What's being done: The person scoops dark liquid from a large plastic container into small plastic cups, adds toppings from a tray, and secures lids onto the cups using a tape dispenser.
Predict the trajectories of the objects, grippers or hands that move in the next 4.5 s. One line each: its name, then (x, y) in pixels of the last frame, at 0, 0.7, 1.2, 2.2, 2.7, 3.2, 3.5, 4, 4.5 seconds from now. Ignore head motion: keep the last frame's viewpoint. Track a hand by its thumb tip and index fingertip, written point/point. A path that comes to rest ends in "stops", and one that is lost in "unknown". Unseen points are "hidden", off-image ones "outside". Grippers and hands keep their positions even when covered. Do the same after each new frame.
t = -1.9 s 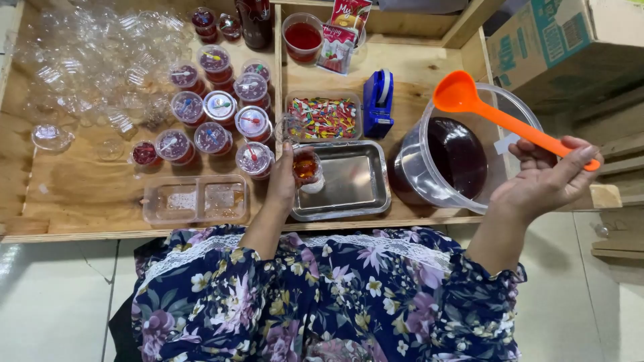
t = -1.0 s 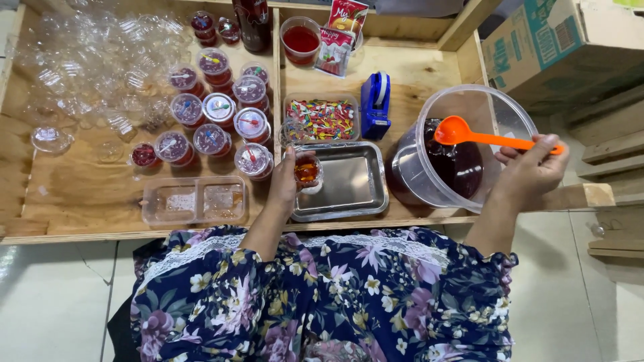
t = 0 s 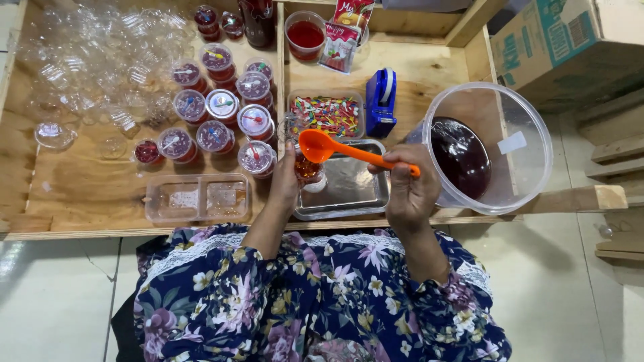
orange plastic ladle: (349, 152) (507, 120) (475, 140) (443, 133) (351, 154) (379, 143) (368, 163) (354, 179) (366, 183)
right hand: (402, 163)/(385, 159) (601, 153)/(574, 145) (518, 130)/(506, 133) (541, 135)/(513, 137) (412, 172)/(390, 165) (423, 148)/(412, 147) (390, 157)/(392, 155) (363, 173)/(369, 162) (315, 189)/(320, 179)

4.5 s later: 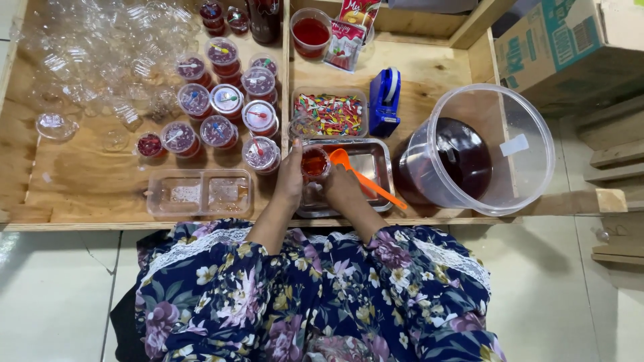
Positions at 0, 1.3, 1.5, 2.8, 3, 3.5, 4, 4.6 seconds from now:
small clear plastic jelly cup: (315, 164) (325, 172) (326, 175) stops
left hand: (299, 140)/(316, 143) (324, 161)/(334, 153) (320, 177)/(321, 155) (315, 181)/(315, 169) (317, 183)/(314, 169) (316, 182)/(313, 166) (321, 184)/(317, 180) (320, 183)/(317, 180)
right hand: (318, 186)/(323, 176) (332, 163)/(333, 145) (330, 171)/(327, 163) (330, 178)/(331, 169) (331, 177)/(331, 168) (328, 184)/(325, 169) (328, 181)/(333, 172) (332, 181)/(327, 170)

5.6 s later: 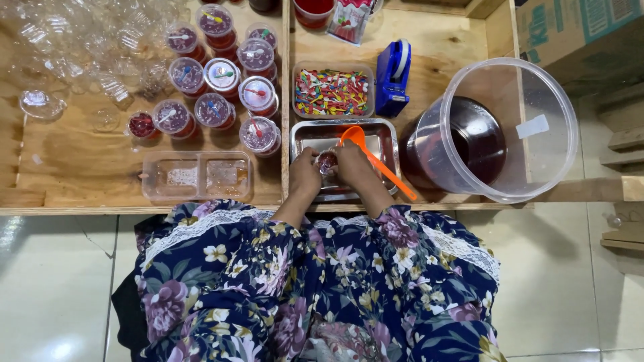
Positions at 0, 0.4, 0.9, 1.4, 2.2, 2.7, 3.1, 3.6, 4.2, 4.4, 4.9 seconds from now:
right hand: (333, 171)/(333, 154) (333, 173)/(331, 155) (330, 165)/(333, 152) (330, 175)/(324, 153) (335, 161)/(333, 157) (335, 170)/(335, 162) (331, 168)/(334, 162) (331, 169)/(334, 165) (335, 157)/(333, 162) (334, 157)/(332, 148) (331, 151)/(329, 145)

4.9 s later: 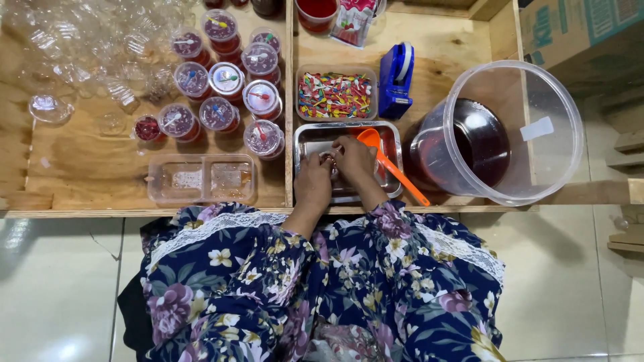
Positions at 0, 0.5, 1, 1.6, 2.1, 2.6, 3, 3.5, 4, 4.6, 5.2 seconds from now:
left hand: (326, 170)/(326, 168) (327, 169)/(325, 168) (325, 170)/(319, 163) stops
right hand: (336, 154)/(333, 148) (334, 152)/(336, 152) (337, 154)/(338, 153) (339, 153)/(340, 154) (335, 157)/(338, 147) (330, 162)/(335, 147) (331, 166)/(335, 150) (333, 177)/(339, 163) (334, 168)/(335, 158) (329, 168)/(323, 155) (322, 169)/(321, 154)

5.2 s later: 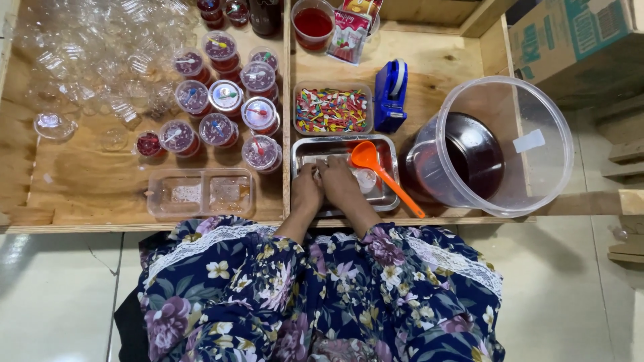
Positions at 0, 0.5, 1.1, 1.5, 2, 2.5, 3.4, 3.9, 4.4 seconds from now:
right hand: (319, 180)/(318, 165) (336, 178)/(333, 167) (333, 173)/(326, 164) (335, 173)/(330, 167) (336, 178)/(328, 167) (331, 179)/(325, 165) (332, 182)/(327, 167) (327, 186)/(322, 169) (331, 184)/(330, 164)

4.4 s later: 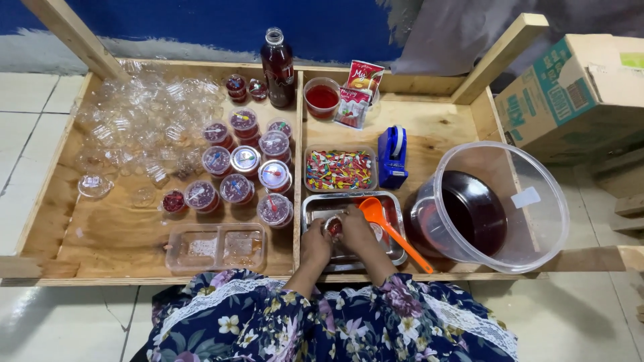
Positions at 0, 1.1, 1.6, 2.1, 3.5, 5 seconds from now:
left hand: (327, 232)/(325, 223) (328, 232)/(326, 223) (331, 234)/(327, 226) (333, 237)/(327, 221) (337, 174)/(339, 168) (325, 229)/(327, 224)
right hand: (340, 236)/(338, 217) (338, 228)/(338, 212) (336, 229)/(335, 214) (340, 226)/(342, 210) (346, 176)/(347, 173) (340, 226)/(337, 223)

